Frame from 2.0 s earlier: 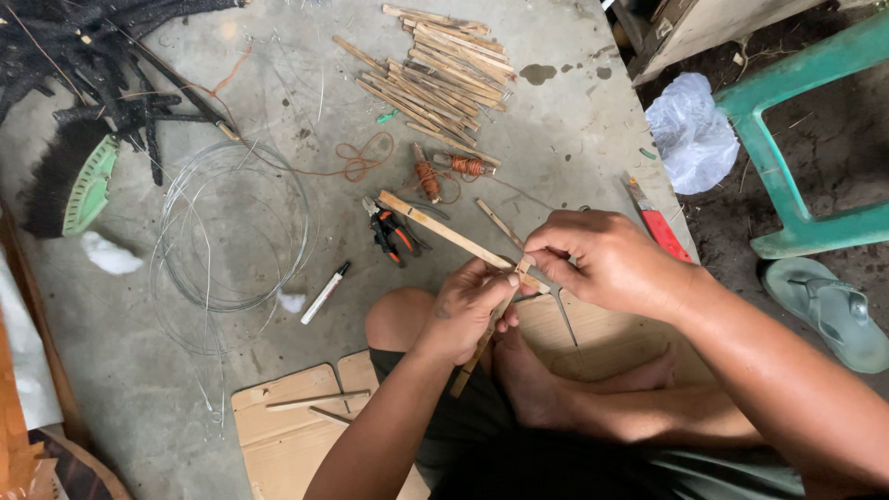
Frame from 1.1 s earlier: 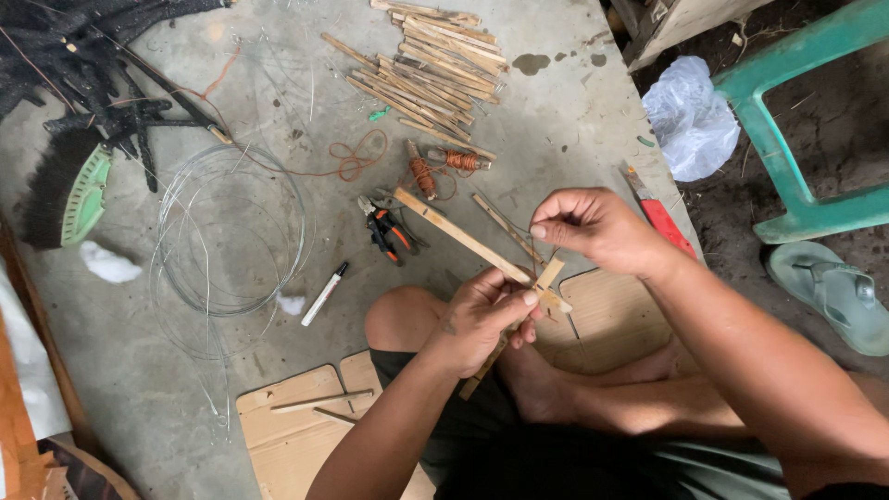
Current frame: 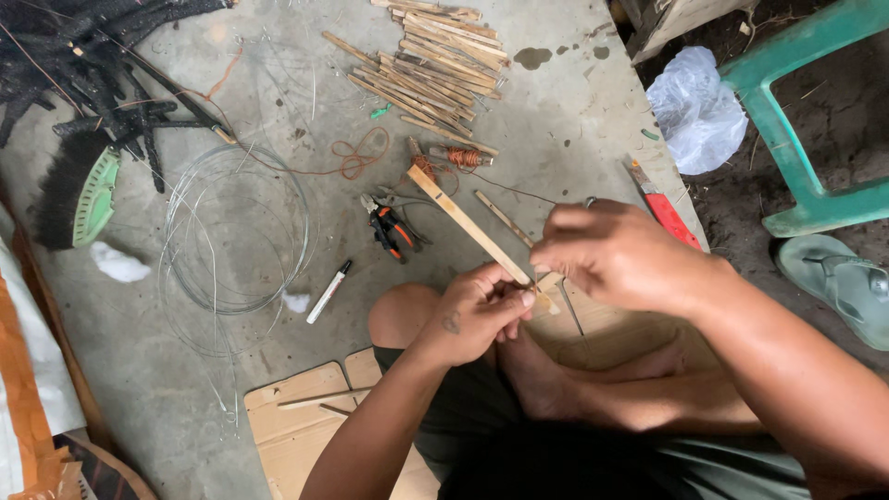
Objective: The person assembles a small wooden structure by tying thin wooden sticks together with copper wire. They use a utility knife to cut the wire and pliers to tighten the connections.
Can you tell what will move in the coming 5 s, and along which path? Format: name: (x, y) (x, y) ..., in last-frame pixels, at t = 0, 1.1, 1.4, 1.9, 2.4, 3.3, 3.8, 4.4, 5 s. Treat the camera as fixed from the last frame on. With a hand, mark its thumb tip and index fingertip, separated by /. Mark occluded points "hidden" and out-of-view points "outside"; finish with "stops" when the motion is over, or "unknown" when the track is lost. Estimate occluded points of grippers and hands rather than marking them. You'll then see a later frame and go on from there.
crossed pair of wooden sticks: (500, 257) (481, 248) (501, 272) (429, 223) (488, 253) (471, 227) (477, 234) (507, 249) (480, 230)
spool of copper wire: (463, 157) (463, 157) (463, 157) (470, 174) (490, 194) stops
left hand: (529, 297)/(531, 292) (507, 279)/(507, 272) (524, 307)/(525, 302) (463, 238)/(459, 236) (514, 279)/(510, 268) (499, 237)/(499, 238) (504, 245)/(504, 247) (531, 284)/(530, 272) (512, 247)/(510, 248)
right hand: (566, 272)/(544, 264) (556, 287)/(528, 269) (531, 259)/(525, 259) (509, 294)/(505, 290) (563, 280)/(541, 259) (523, 263)/(513, 259) (524, 278)/(515, 268) (572, 274)/(544, 258) (522, 277)/(515, 276)

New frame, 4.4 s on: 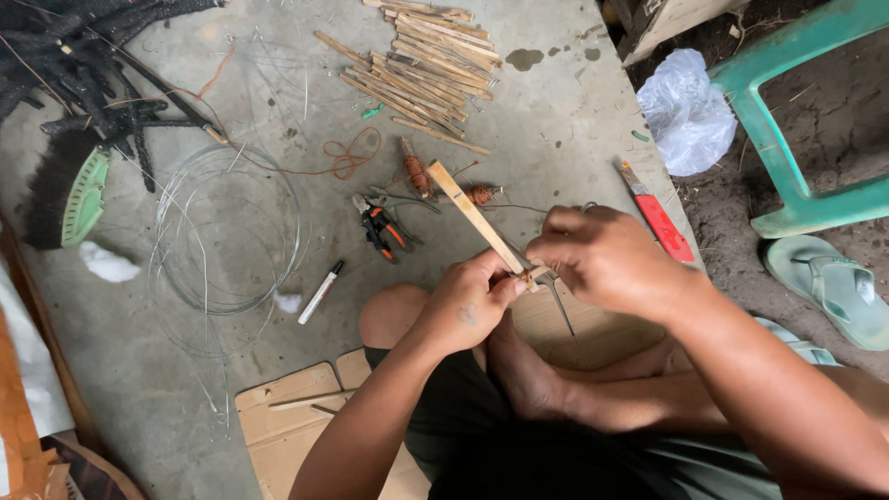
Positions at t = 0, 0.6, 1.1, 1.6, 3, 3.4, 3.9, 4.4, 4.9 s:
crossed pair of wooden sticks: (500, 247) (473, 228) (491, 244) (502, 255) (512, 276) (496, 259) (475, 230) (488, 260) (491, 332)
spool of copper wire: (479, 194) (479, 194) (479, 194) (479, 194) (479, 194) (479, 194) (479, 194) (473, 217) (507, 205)
left hand: (523, 283)/(523, 271) (505, 246)/(503, 246) (513, 278)/(513, 269) (519, 288)/(523, 277) (511, 313)/(514, 311) (503, 283)/(510, 279) (491, 249)/(492, 248) (479, 296)/(472, 288) (448, 360)/(447, 362)
right hand: (564, 273)/(536, 256) (515, 276)/(509, 275) (553, 283)/(524, 261) (532, 271)/(523, 261) (530, 274)/(526, 273) (537, 262)/(531, 258) (511, 276)/(507, 280) (517, 335)/(500, 321) (558, 278)/(551, 273)

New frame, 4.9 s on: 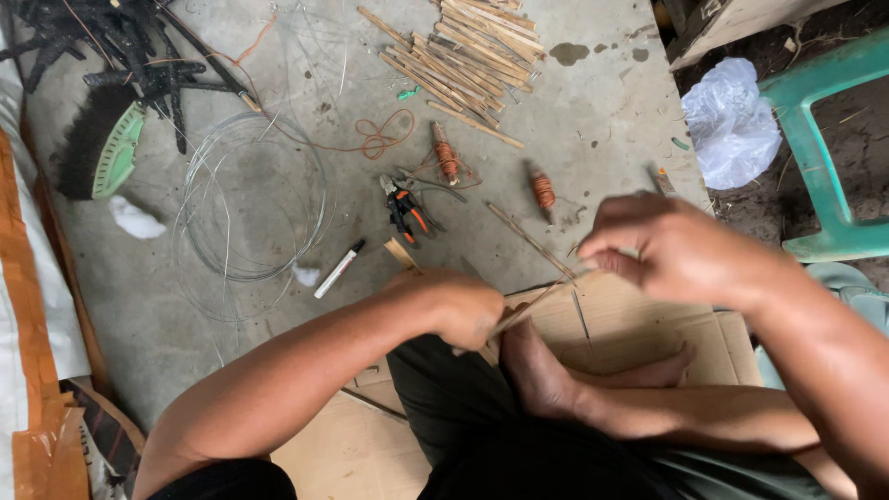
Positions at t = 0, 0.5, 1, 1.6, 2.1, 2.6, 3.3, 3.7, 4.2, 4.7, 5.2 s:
crossed pair of wooden sticks: (507, 319) (524, 245) (468, 205) (549, 318) (566, 339) (538, 195) (517, 224) (533, 291) (586, 329) (469, 167) (531, 233)
spool of copper wire: (542, 190) (513, 217) (534, 221) stops
left hand: (461, 344)/(459, 346) (509, 292)/(508, 283) (462, 233)/(452, 232) (496, 338)/(492, 338) (533, 367)/(535, 364) (532, 246)/(535, 233) (477, 264)/(481, 260) (499, 320)/(484, 324) (530, 347)/(536, 347) (471, 200)/(467, 199) (500, 263)/(491, 268)
right hand: (585, 271)/(578, 265) (519, 285)/(514, 276) (557, 330)/(542, 312) (581, 236)/(565, 224) (569, 211)/(565, 210) (553, 246)/(542, 239) (630, 289)/(592, 265) (618, 249)/(578, 233) (597, 180)/(589, 176) (581, 276)/(567, 271) (626, 277)/(578, 253)

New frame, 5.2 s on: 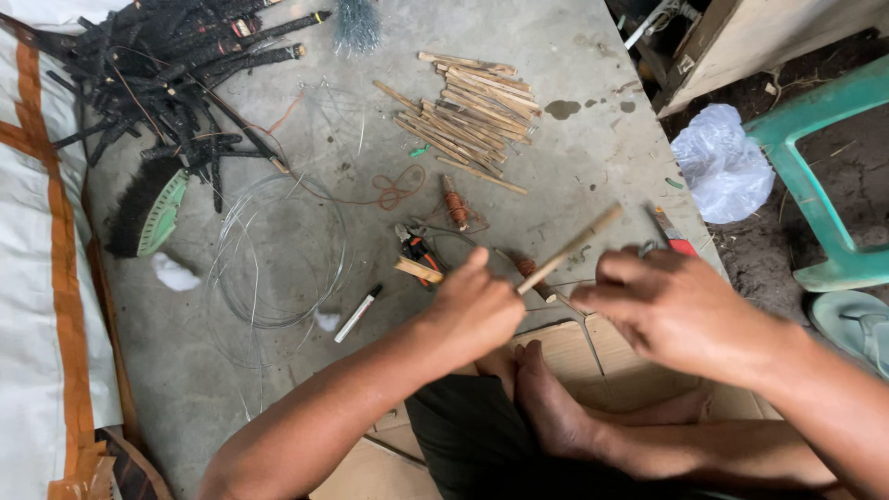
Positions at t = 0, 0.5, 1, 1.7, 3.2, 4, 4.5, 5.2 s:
crossed pair of wooden sticks: (531, 281) (517, 319) (567, 305) (510, 258) (560, 322) (453, 208) (532, 281) (493, 251)
spool of copper wire: (529, 269) (529, 269) (529, 269) (529, 269) hidden (508, 331) stops
left hand: (503, 310)/(495, 315) (482, 353)/(473, 350) (547, 348)/(546, 342) (489, 287)/(484, 292) (533, 363)/(535, 358) (477, 235)/(471, 229) (541, 320)/(540, 311) (498, 261)/(502, 262)
right hand: (618, 318)/(569, 297) (599, 284)/(587, 278) (540, 272)/(537, 269) (595, 350)/(566, 329) (571, 238)/(561, 239) (587, 323)/(576, 305) (598, 195)/(598, 192) (545, 311)/(534, 305)

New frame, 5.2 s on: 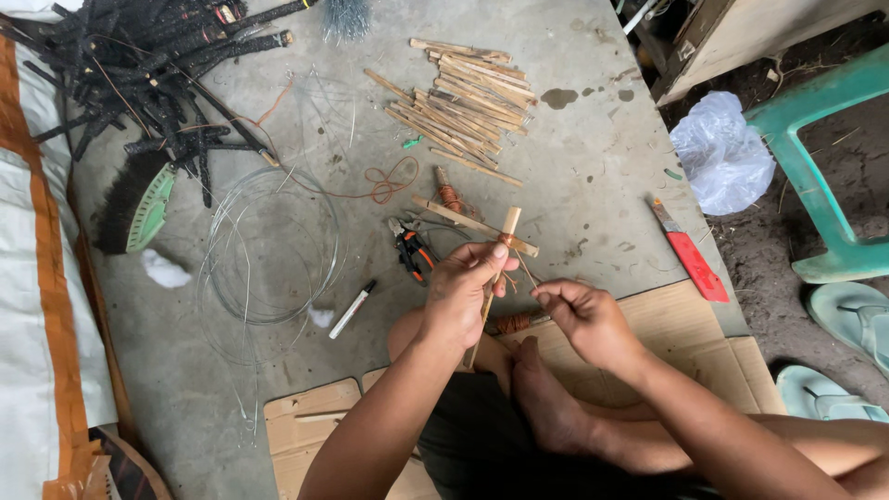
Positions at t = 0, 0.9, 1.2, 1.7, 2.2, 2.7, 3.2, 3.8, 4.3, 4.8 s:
crossed pair of wooden sticks: (495, 239) (498, 272) (506, 262) (514, 272) (524, 299) (523, 295) (531, 303) (529, 294) (523, 285) (529, 279)
left hand: (499, 249)/(504, 251) (492, 251)/(499, 255) (525, 276)/(523, 276) (530, 279)/(530, 283) (521, 287)/(527, 287) (522, 287)/(527, 291) (524, 286)/(533, 287) (523, 284)/(530, 285) (523, 284)/(522, 258) (533, 294)/(532, 268)
right hand: (547, 300)/(536, 294) (550, 313)/(540, 306) (558, 312)/(545, 303) (546, 324)/(543, 302) (559, 305)/(556, 303) (537, 309)/(533, 301) (574, 309)/(556, 305) (561, 314)/(559, 319) (564, 315)/(564, 323) (611, 264)/(581, 280)

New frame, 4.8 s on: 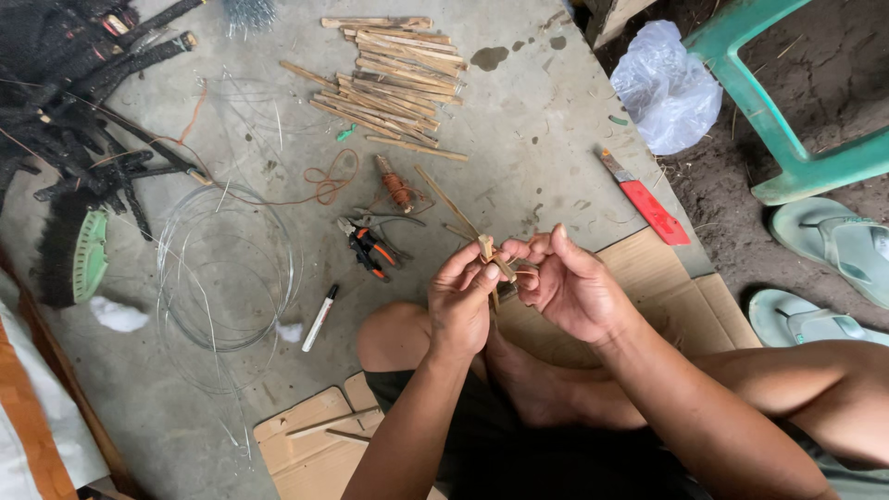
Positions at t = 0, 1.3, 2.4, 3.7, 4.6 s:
crossed pair of wooden sticks: (485, 254) (406, 310) (419, 360) (411, 369) (421, 374)
left hand: (491, 269)/(486, 243) (430, 337)/(421, 328) (421, 381)/(419, 377) (432, 395)/(415, 374) (409, 391)/(409, 393)
right hand: (563, 227)/(535, 249) (451, 326)/(449, 330) (438, 363)/(434, 350) (437, 380)/(441, 386) (441, 379)/(440, 374)

